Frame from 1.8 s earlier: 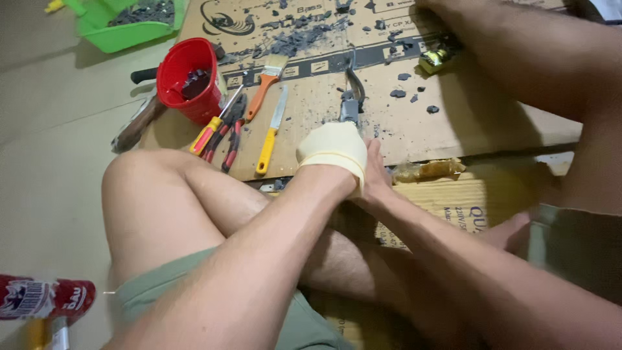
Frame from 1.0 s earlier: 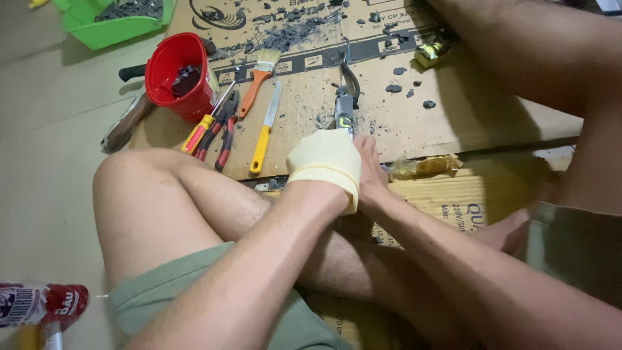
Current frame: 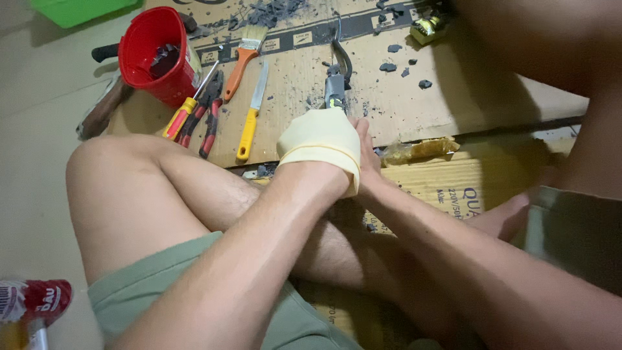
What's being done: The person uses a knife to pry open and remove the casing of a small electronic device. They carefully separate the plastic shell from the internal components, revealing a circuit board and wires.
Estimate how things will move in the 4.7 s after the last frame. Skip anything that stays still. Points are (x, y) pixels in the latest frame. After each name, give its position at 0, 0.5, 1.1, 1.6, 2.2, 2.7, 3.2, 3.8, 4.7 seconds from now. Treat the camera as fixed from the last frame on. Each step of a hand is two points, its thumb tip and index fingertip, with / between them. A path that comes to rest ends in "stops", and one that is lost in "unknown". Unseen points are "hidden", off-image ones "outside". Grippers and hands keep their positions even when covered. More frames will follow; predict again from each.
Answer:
grey-coated circuit board with black cable: (335, 96) (334, 91) (336, 101) (336, 96) (333, 97) (335, 91) (334, 103) (333, 100) (336, 111)
left hand: (353, 133)/(348, 141) (352, 121)/(349, 130) (340, 139)/(340, 145) (330, 128)/(331, 134) (328, 130)/(329, 135) (337, 135)/(332, 124) (336, 140)/(340, 144) (347, 133)/(344, 138) (333, 150)/(332, 135)
right hand: (328, 141)/(350, 122) (325, 147)/(352, 132) (326, 135)/(341, 129) (317, 143)/(344, 131) (314, 144)/(342, 132) (316, 149)/(344, 133) (324, 142)/(343, 131) (336, 145)/(358, 141) (336, 119)/(343, 133)

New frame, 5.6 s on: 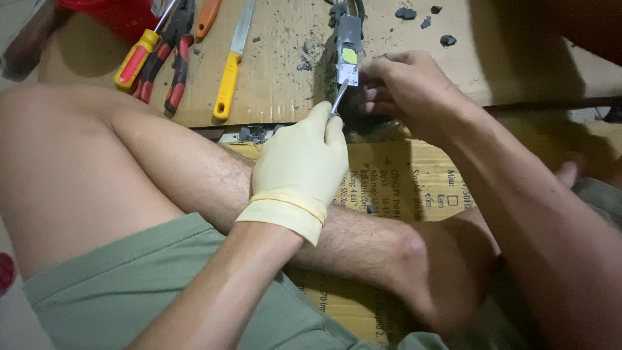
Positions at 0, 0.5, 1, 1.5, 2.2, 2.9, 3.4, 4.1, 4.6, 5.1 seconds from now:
grey-coated circuit board with black cable: (347, 74) (346, 67) (342, 63) (340, 66) (342, 67) (344, 70) (349, 63) (376, 52) (369, 52) (377, 57)
yellow-handled knife: (234, 56) (234, 56) (234, 56) (234, 56) (234, 56) (234, 56) (234, 56) (244, 29) (241, 18) (363, 28)
amber-handled flat screwdriver: (335, 107) (336, 105) (333, 95) (326, 96) (328, 105) (329, 108) (299, 86) (264, 93) stops
left hand: (337, 123)/(330, 128) (334, 122)/(329, 132) (326, 108)/(322, 118) (321, 113)/(316, 127) (319, 128)/(320, 129) (323, 127)/(323, 127) (297, 97)/(301, 81) (253, 50)/(230, 47) (240, 37)/(236, 42) (354, 40)/(334, 55)
right hand: (355, 70)/(349, 82) (347, 64)/(355, 78) (341, 67)/(347, 78) (341, 69)/(345, 79) (344, 72)/(350, 81) (358, 72)/(353, 83) (342, 103)/(363, 85) (386, 84)/(397, 68) (377, 85)/(387, 68) (384, 85)/(387, 81)

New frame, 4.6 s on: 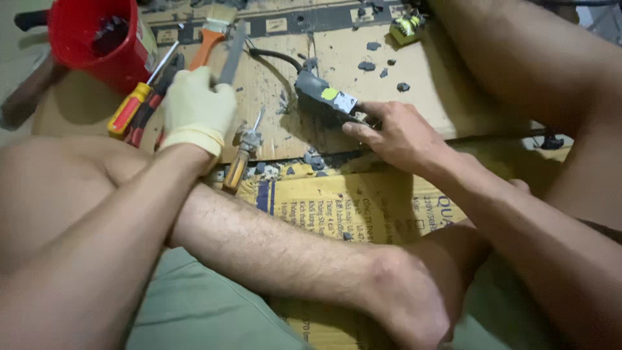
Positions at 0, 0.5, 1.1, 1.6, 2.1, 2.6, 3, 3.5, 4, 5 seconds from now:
yellow-handled knife: (226, 76) (330, 85) (332, 96) (331, 97) (348, 107) (333, 97) stops
left hand: (226, 91)/(223, 95) (322, 94)/(307, 106) (331, 98)/(313, 110) (332, 99)/(314, 116) (341, 114)/(333, 132) (329, 99)/(313, 116) (328, 98)/(311, 115) (328, 101)/(310, 118) (327, 107)/(314, 127) (331, 102)/(313, 120)
right hand: (345, 130)/(354, 115) (351, 129)/(355, 125) (348, 125)/(354, 125) (348, 124)/(354, 130) (344, 124)/(352, 125) (348, 125)/(356, 118) (347, 126)/(354, 119) (347, 125)/(354, 120) (348, 126)/(355, 124) (345, 127)/(354, 125)

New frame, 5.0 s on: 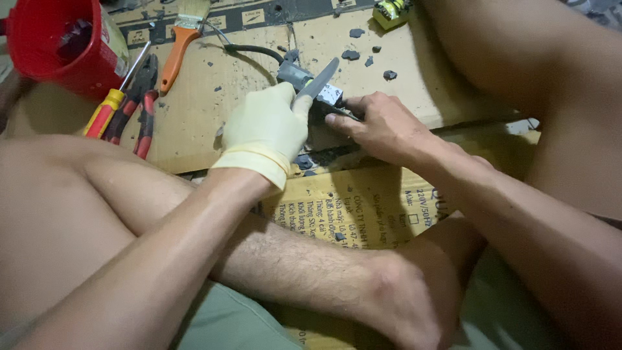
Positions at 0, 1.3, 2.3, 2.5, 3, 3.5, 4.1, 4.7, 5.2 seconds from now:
yellow-handled knife: (309, 91) (309, 85) (313, 91) (311, 90) (313, 90) (334, 109) (320, 102) (322, 99) (324, 98)
left hand: (311, 95)/(294, 115) (307, 87)/(290, 98) (308, 95)/(291, 110) (301, 99)/(287, 109) (309, 89)/(289, 110) (328, 106)/(314, 132) (322, 101)/(295, 123) (315, 104)/(300, 118) (323, 99)/(304, 117)

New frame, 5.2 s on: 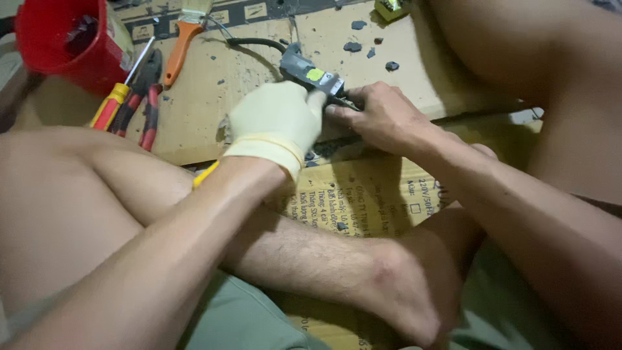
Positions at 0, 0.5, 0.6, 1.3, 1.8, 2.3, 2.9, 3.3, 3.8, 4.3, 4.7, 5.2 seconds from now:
yellow-handled knife: (323, 89) (316, 83) (329, 97) (327, 94) (318, 85) (314, 84) (317, 82) (310, 75) (302, 76) (314, 81) stops
left hand: (321, 90)/(304, 109) (319, 86)/(298, 111) (325, 100)/(301, 121) (327, 93)/(306, 116) (313, 88)/(293, 110) (312, 84)/(289, 105) (315, 85)/(292, 106) (306, 76)/(288, 96) (296, 75)/(279, 96) (308, 83)/(295, 99) (310, 80)/(292, 102) (310, 77)/(296, 101)
right hand: (327, 111)/(338, 104) (328, 116)/(338, 104) (329, 117)/(339, 103) (331, 119)/(335, 105) (332, 117)/(337, 108) (327, 116)/(338, 105) (327, 119)/(336, 111) (328, 115)/(336, 106) (328, 118)/(339, 108) (329, 117)/(338, 110) (327, 111)/(334, 119) (331, 113)/(338, 106)

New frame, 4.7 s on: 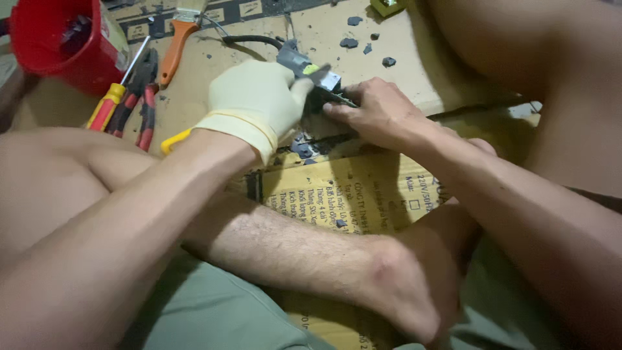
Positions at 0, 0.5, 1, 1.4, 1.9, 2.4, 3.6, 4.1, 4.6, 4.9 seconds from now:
grey-coated circuit board with black cable: (323, 87) (323, 86) (320, 84) (319, 79) (324, 83) (321, 80) (344, 91) (350, 93) (342, 82) (341, 93)
yellow-handled knife: (312, 78) (311, 78) (303, 85) (312, 90) (314, 93) (318, 94) (317, 74) (331, 69) (343, 89) (320, 65)
left hand: (307, 77)/(290, 99) (306, 74)/(293, 98) (300, 89)/(280, 107) (310, 95)/(297, 118) (314, 98)/(297, 121) (317, 98)/(302, 120) (316, 82)/(306, 102) (334, 68)/(317, 93) (353, 92)/(336, 108) (329, 71)/(305, 86)
right hand: (324, 108)/(332, 116) (328, 110)/(336, 103) (327, 109)/(335, 103) (327, 116)/(332, 111) (340, 117)/(340, 113) (339, 118)/(339, 109) (349, 95)/(368, 118) (346, 91)/(376, 116) (351, 99)/(372, 116) (347, 97)/(363, 117)

